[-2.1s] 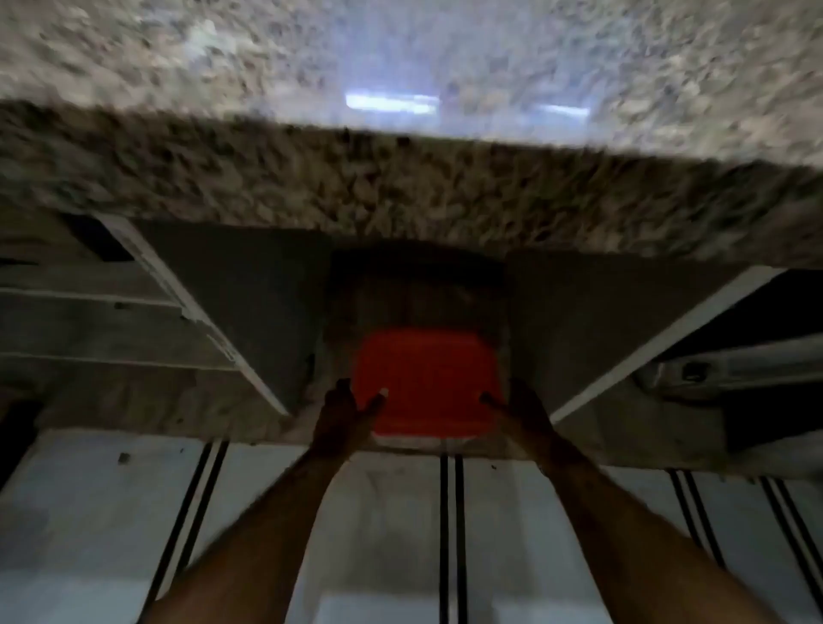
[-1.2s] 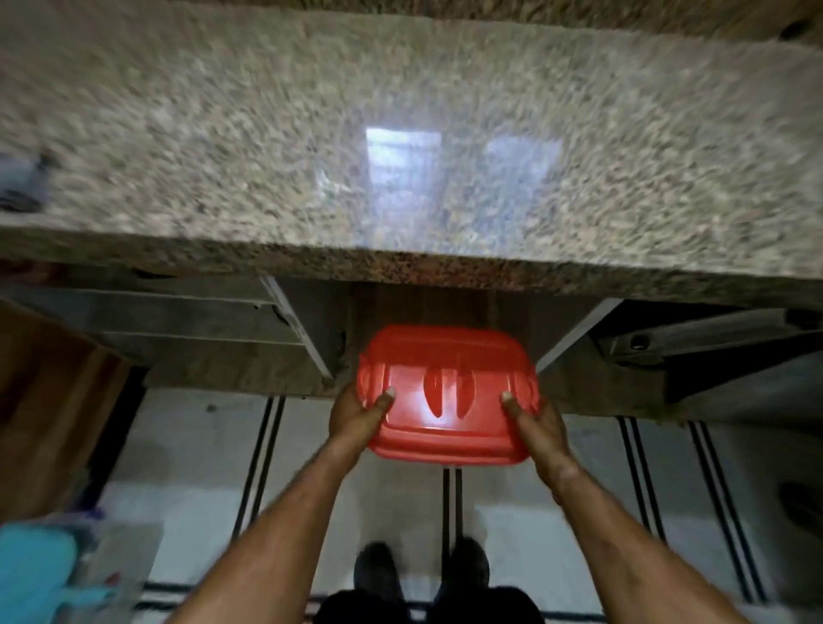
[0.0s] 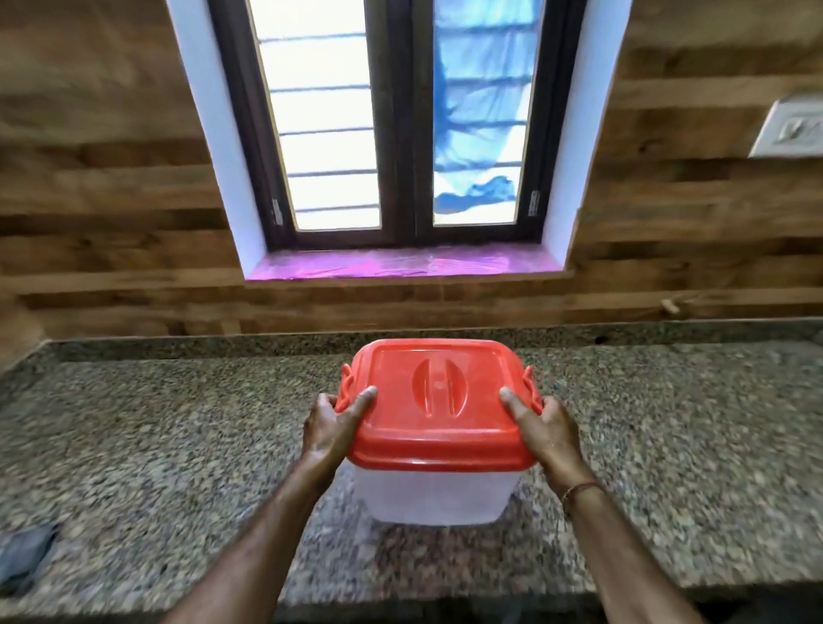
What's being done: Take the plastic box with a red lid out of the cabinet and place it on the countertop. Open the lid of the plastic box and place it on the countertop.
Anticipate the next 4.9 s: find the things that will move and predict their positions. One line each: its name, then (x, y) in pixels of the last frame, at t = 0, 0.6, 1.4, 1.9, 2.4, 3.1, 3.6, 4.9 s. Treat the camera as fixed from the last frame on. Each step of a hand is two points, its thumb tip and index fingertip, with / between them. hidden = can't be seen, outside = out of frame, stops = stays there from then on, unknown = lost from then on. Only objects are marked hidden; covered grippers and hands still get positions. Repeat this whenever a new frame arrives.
translucent plastic box: (437, 463) (425, 422) (422, 407) stops
red plastic lid: (438, 399) (426, 379) (421, 381) (421, 376) (476, 334) (583, 420) (574, 449) (578, 413)
left hand: (373, 386)/(350, 402) (348, 352)/(354, 384) (361, 358)/(349, 357) (366, 350)/(338, 351) (410, 302)/(394, 307) (511, 364)/(478, 342) (517, 369)/(488, 344) (287, 324)/(263, 310)
right hand: (500, 386)/(519, 402) (479, 343)/(493, 366) (501, 360)/(489, 381) (477, 337)/(485, 352) (531, 325)/(556, 313) (635, 405)/(646, 394) (629, 441)/(636, 427) (373, 288)/(379, 286)

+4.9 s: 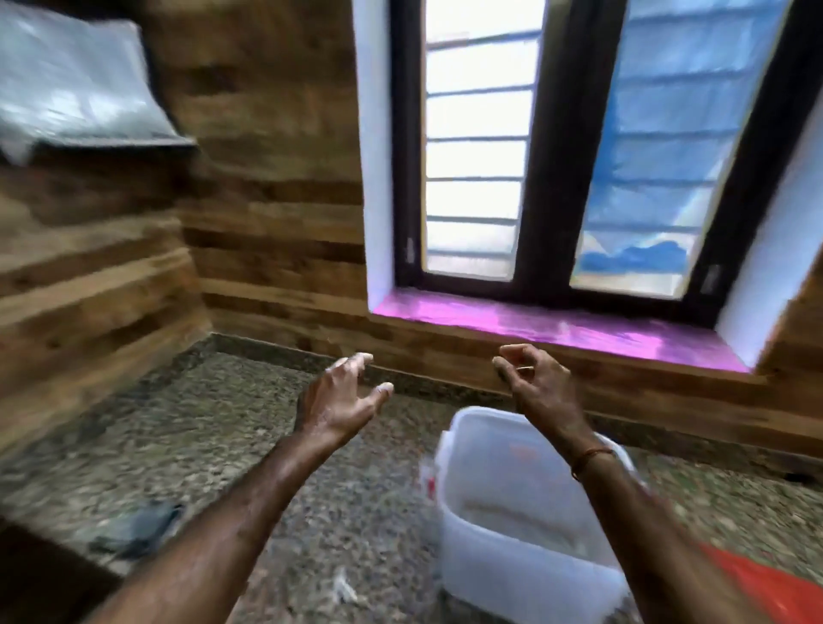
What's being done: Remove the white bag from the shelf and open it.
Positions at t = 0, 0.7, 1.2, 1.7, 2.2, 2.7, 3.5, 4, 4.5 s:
white plastic zip bag: (75, 80) (75, 80) (75, 80) (72, 101) (67, 73) (216, 205) (331, 493) (315, 506) (316, 494)
left hand: (395, 386)/(374, 361) (89, 146)/(63, 127) outside outside outside (100, 99)/(81, 107) (275, 459)/(259, 469) (223, 511)/(204, 515) (214, 441)/(224, 444)
right hand: (493, 361)/(499, 358) (198, 150)/(209, 156) (78, 42)/(89, 37) (45, 18)/outside (84, 5)/outside (228, 125)/(241, 122) (363, 421)/(372, 414) (318, 461)/(313, 448) (211, 502)/(232, 507)

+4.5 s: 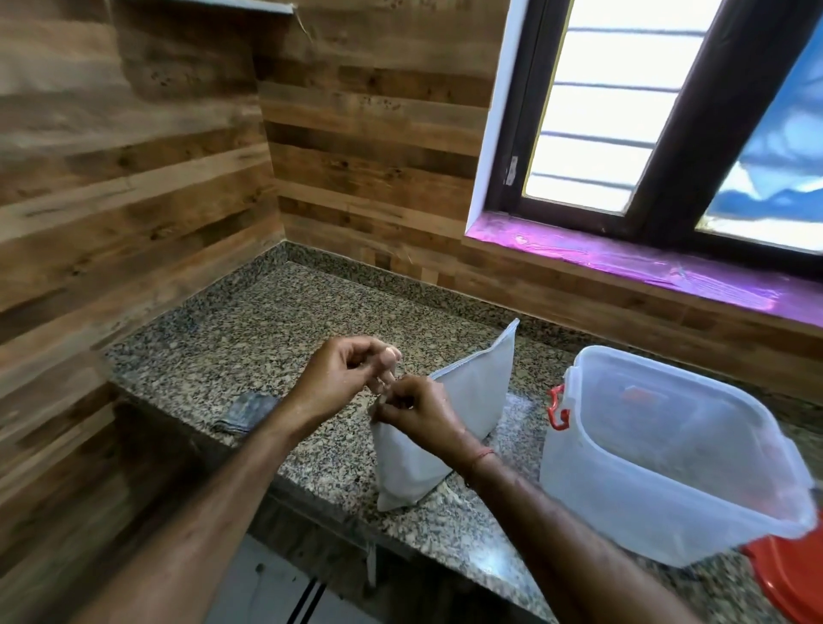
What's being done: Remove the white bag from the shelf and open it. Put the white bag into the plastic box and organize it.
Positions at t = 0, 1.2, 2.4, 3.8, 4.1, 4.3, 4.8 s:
white plastic zip bag: (447, 414) (447, 426) (449, 414) (455, 449) (449, 444) (449, 397) (571, 299)
left hand: (394, 355)/(396, 359) (430, 407)/(401, 406) (398, 409)/(407, 455) (431, 471)/(418, 445) (430, 463)/(413, 451) (427, 424)/(410, 410) (502, 298)/(525, 304)
right hand: (371, 410)/(391, 418) (492, 338)/(508, 350) (503, 331)/(513, 338) unknown

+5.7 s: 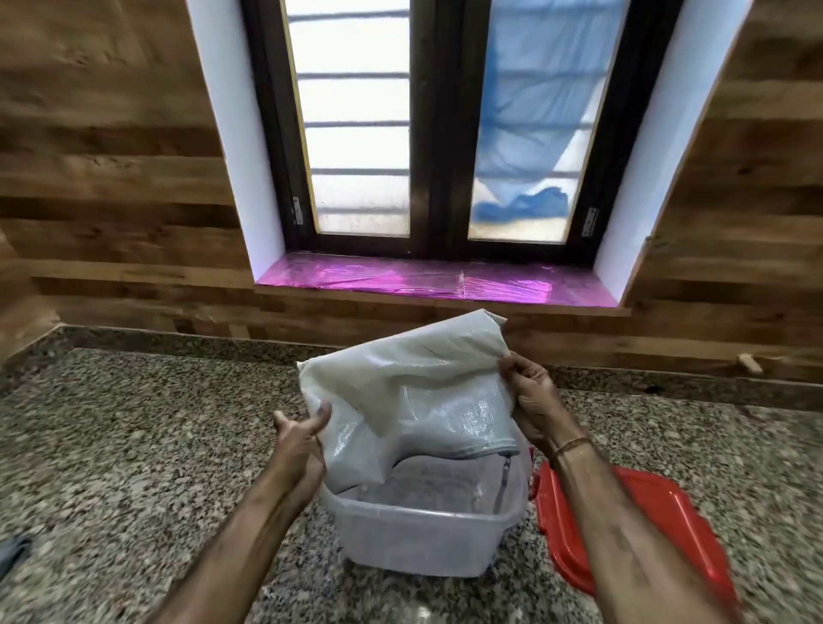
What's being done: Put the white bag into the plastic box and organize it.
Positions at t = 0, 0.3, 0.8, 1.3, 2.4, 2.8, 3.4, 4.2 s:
white plastic zip bag: (411, 399) (414, 404) (411, 413) (409, 428) (411, 426) (413, 426) (420, 422) (417, 408)
left hand: (340, 403)/(295, 402) (315, 351)/(353, 380) (333, 385)/(333, 388) (338, 379)/(338, 385) (312, 368)/(308, 369) (398, 385)/(380, 369) (441, 355)/(426, 360) (412, 327)/(409, 341)
right hand: (498, 364)/(488, 360) (502, 376)/(488, 370) (513, 374)/(495, 373) (470, 360)/(478, 356) (509, 366)/(504, 365) (498, 359)/(496, 365) (481, 329)/(480, 327) (490, 339)/(478, 322)

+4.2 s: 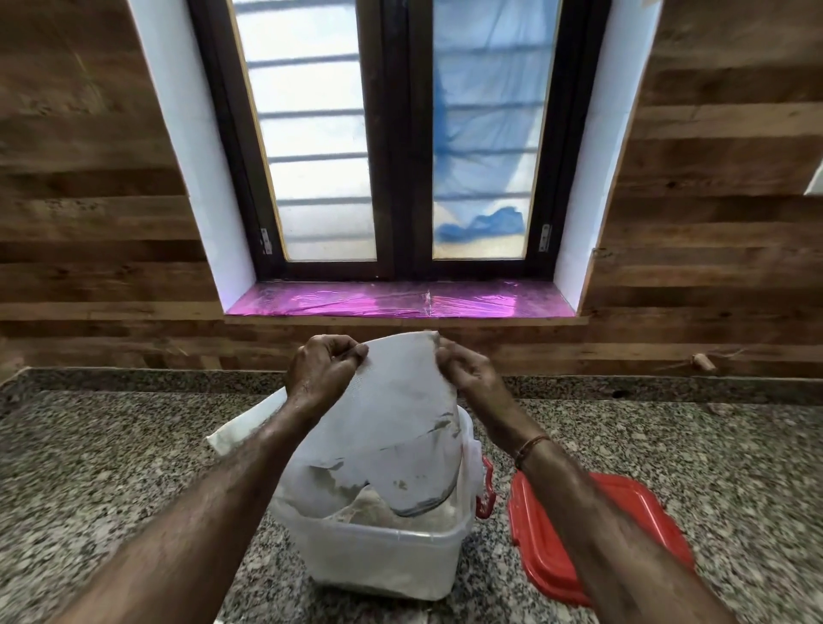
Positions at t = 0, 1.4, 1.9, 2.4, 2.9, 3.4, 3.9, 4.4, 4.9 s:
white plastic zip bag: (373, 425) (368, 434) (371, 437) (370, 429) (358, 429) (354, 429) (348, 425) stops
left hand: (366, 346)/(364, 360) (367, 376)/(350, 375) (327, 365)/(323, 349) (316, 397)/(317, 344) (317, 380)/(274, 330) (298, 391)/(281, 350) (301, 379)/(271, 343) (286, 374)/(273, 373) (276, 380)/(261, 372)
right hand: (438, 352)/(429, 338) (424, 378)/(424, 360) (365, 368)/(372, 371) (390, 361)/(396, 366) (392, 363)/(398, 367) (381, 362)/(391, 363) (381, 357)/(394, 357) (438, 395)/(450, 380) (444, 392)/(464, 396)

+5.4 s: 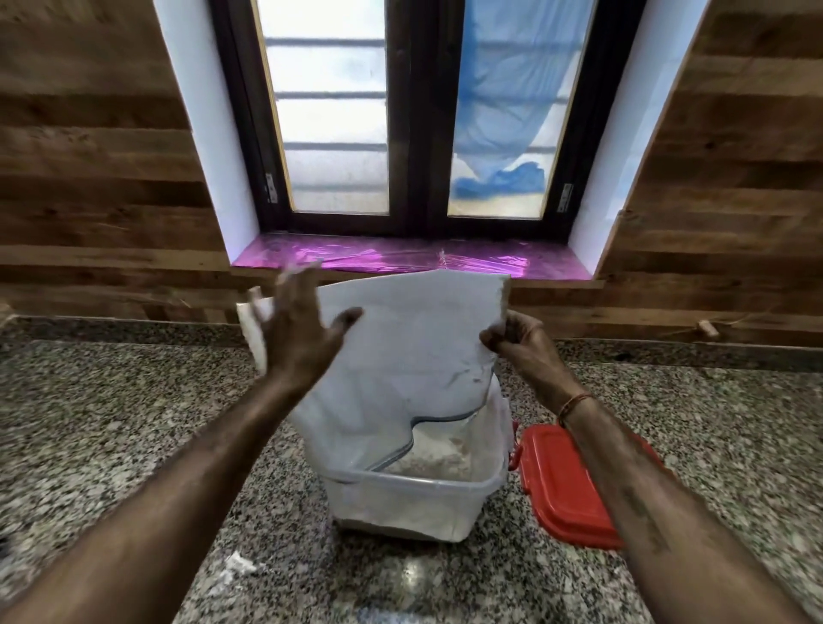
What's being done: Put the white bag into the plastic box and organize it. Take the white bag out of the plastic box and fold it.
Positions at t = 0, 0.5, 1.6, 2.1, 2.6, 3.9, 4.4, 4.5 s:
white plastic zip bag: (386, 363) (396, 374) (396, 364) (400, 352) (396, 324) (189, 487) (197, 487) (197, 487)
left hand: (360, 305)/(318, 263) (438, 274)/(430, 286) (320, 332)/(272, 334) (329, 377)/(316, 359) (314, 332)/(301, 327) (112, 494)/(80, 484) (235, 338)/(212, 324) (292, 335)/(267, 318)
right hand: (483, 341)/(479, 330) (475, 324)/(475, 284) (486, 366)/(483, 347) (480, 349)/(476, 339) (479, 335)/(480, 334) (261, 459)/(285, 440) (270, 324)/(288, 310) (334, 321)/(347, 313)

